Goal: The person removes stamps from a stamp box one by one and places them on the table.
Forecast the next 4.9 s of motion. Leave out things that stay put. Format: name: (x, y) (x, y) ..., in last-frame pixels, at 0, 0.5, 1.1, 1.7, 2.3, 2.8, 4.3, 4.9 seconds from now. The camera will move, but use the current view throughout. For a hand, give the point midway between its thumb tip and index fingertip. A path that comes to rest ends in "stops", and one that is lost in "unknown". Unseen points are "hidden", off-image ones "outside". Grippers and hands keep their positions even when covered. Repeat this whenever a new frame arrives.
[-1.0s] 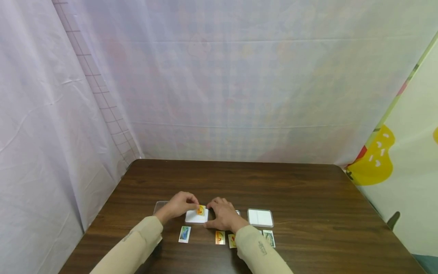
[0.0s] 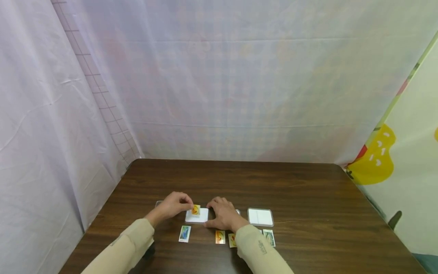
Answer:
orange and yellow stamp: (196, 210) (194, 214) (196, 222) (197, 228) (196, 232) stops
left hand: (200, 204) (199, 208) (200, 216) (201, 223) (201, 225) (200, 225) (195, 209) (184, 204)

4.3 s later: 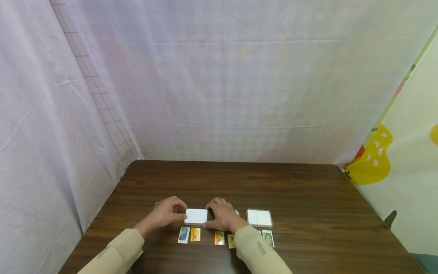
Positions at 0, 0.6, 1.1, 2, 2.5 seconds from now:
left hand: (194, 210) (183, 205) (174, 204) (169, 207) (169, 208)

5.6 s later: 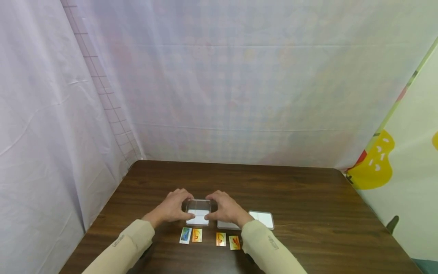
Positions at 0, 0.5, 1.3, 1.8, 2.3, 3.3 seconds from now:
clear plastic box lid: (198, 208) (198, 211) (198, 215) stops

